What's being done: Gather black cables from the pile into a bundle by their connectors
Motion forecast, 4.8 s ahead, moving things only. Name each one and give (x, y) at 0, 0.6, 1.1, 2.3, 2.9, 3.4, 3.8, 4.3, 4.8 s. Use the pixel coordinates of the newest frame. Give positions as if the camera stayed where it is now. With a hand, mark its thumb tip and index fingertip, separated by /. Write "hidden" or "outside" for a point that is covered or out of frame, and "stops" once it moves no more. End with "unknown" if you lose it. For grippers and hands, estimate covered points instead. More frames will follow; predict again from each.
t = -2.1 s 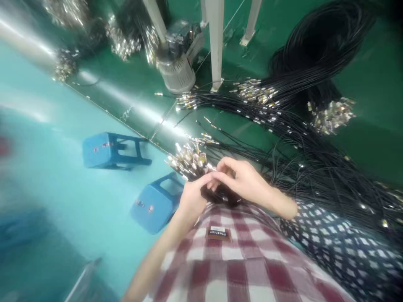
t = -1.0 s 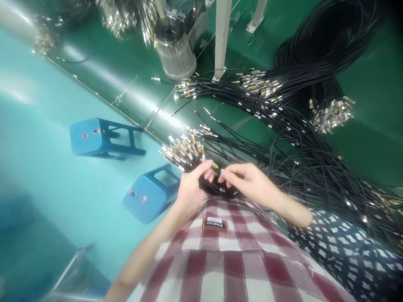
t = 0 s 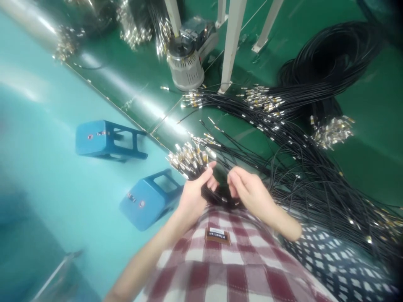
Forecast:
bundle of black cables with connectors: (192, 164) (187, 165) (196, 160) (210, 157) (199, 158) (185, 169) (185, 169) (186, 168) (196, 163)
single black cable: hidden (227, 148) (238, 173) hidden hidden hidden hidden hidden hidden
single black cable: hidden hidden hidden hidden (242, 158) (235, 178) hidden hidden hidden
single black cable: hidden hidden hidden hidden hidden hidden (218, 152) (217, 151) (236, 188)
left hand: (213, 167)/(217, 164) (206, 171)/(206, 171) (217, 167)/(216, 160) (232, 169)/(226, 175) (220, 165)/(219, 160) (202, 171)/(204, 174) (204, 172)/(199, 179) (207, 172)/(204, 174) (218, 169)/(213, 176)
right hand: (228, 175)/(229, 188) (230, 149)/(230, 149) (242, 175)/(243, 179) (231, 176)/(234, 185) (239, 165)/(237, 175) (235, 174)/(236, 179) (219, 157)/(218, 159) (220, 155)/(217, 156) (243, 193)/(239, 200)

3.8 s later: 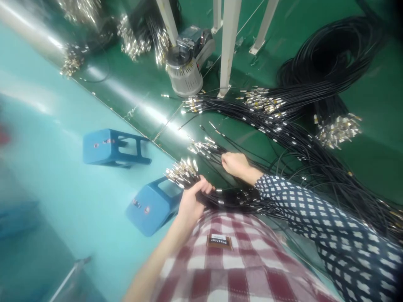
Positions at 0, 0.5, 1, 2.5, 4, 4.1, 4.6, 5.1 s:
bundle of black cables with connectors: (187, 177) (188, 176) (197, 171) (187, 177) (188, 176) (187, 176) (186, 177) (192, 172)
single black cable: (220, 157) (219, 156) (240, 195) hidden hidden hidden hidden hidden
single black cable: hidden hidden hidden hidden hidden (209, 159) (222, 166) (234, 188)
left hand: (206, 179)/(202, 187) (209, 179)/(206, 182) (220, 177)/(216, 184) (206, 176)/(206, 176) (205, 177)/(210, 179) (204, 178)/(208, 180) (204, 178)/(203, 181) (216, 175)/(213, 178)
right hand: (221, 161)/(221, 163) (222, 160)/(219, 161) (247, 200)/(243, 206) (220, 176)/(224, 178) (209, 171)/(211, 181) (207, 163)/(210, 166) (219, 168)/(223, 174) (240, 193)/(243, 196)

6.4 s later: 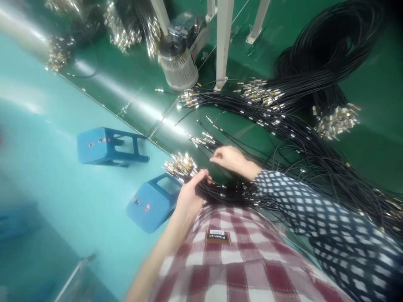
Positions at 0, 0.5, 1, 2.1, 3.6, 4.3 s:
bundle of black cables with connectors: (184, 171) (186, 168) (188, 167) (190, 165) stops
single black cable: (212, 156) (229, 168) (226, 176) hidden hidden hidden
left hand: (205, 171)/(206, 174) (207, 168)/(208, 163) (211, 168)/(210, 174) (209, 168)/(213, 165) (213, 166)/(210, 172) (209, 168)/(211, 173)
right hand: (210, 160)/(215, 161) (231, 172)/(235, 176) (225, 173)/(231, 180) (218, 174)/(219, 182) (243, 185)/(241, 180) (227, 150)/(229, 151)

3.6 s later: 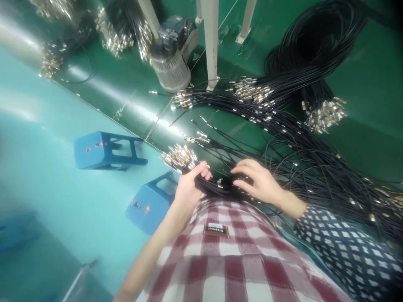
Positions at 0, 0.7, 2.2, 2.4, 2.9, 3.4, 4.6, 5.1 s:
single black cable: hidden hidden hidden hidden (215, 150) (226, 147) hidden hidden
left hand: (206, 163)/(204, 169) (202, 165)/(205, 170) (205, 163)/(202, 171) (205, 163)/(204, 167) (202, 167)/(204, 167) (203, 165)/(202, 171) (200, 172)/(202, 173) (204, 170)/(202, 176)
right hand: (237, 181)/(235, 176) (222, 148)/(224, 149) (247, 180)/(245, 178) (231, 173)/(231, 177) (217, 151)/(219, 150) (227, 145)/(228, 149) (212, 168)/(214, 166) (215, 173)/(214, 170)

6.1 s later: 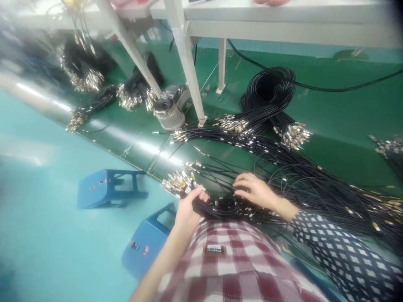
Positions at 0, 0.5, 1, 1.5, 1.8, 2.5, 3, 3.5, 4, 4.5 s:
single black cable: hidden hidden (210, 176) (238, 203) hidden hidden hidden hidden hidden hidden
single black cable: hidden hidden hidden hidden hidden hidden (207, 179) (220, 192) hidden hidden
left hand: (202, 187)/(200, 193) (199, 190)/(202, 192) (198, 189)/(197, 193) (199, 188)/(200, 185) (201, 190)/(200, 191) (199, 189)/(199, 182) (198, 192)/(198, 192) (201, 186)/(201, 184) (200, 184)/(197, 192) (199, 189)/(200, 183)
right hand: (234, 193)/(232, 190) (203, 187)/(206, 197) (211, 178)/(213, 180) (250, 207)/(254, 211) (202, 189)/(208, 194) (220, 190)/(223, 201) (208, 183)/(210, 183) (223, 194)/(228, 196) (225, 196)/(226, 199) (212, 189)/(215, 197)

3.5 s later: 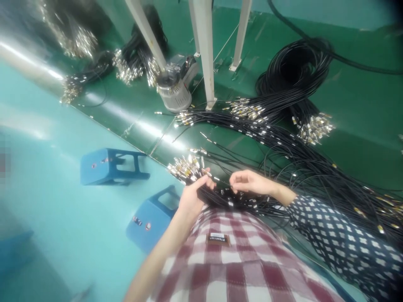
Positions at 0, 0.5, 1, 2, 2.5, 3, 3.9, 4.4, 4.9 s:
bundle of black cables with connectors: (188, 172) (189, 174) (189, 174) (188, 173) (193, 177) (201, 179) (208, 178) (211, 181) (217, 178)
single black cable: hidden hidden hidden (228, 176) (239, 194) (237, 195) (239, 195) (244, 200) (246, 199)
left hand: (209, 176)/(209, 174) (207, 174)/(204, 182) (206, 179)/(207, 172) (208, 177)/(210, 171) (218, 183)/(215, 188) (226, 187)/(224, 193) (236, 190)/(232, 198) (239, 195)/(235, 205) (244, 197)/(238, 204)
right hand: (232, 187)/(235, 188) (232, 188)/(232, 190) (219, 179)/(221, 188) (233, 180)/(236, 184) (250, 198)/(253, 200) (240, 197)/(238, 200) (244, 196)/(244, 199) (251, 201)/(251, 205) (252, 197)/(255, 202)

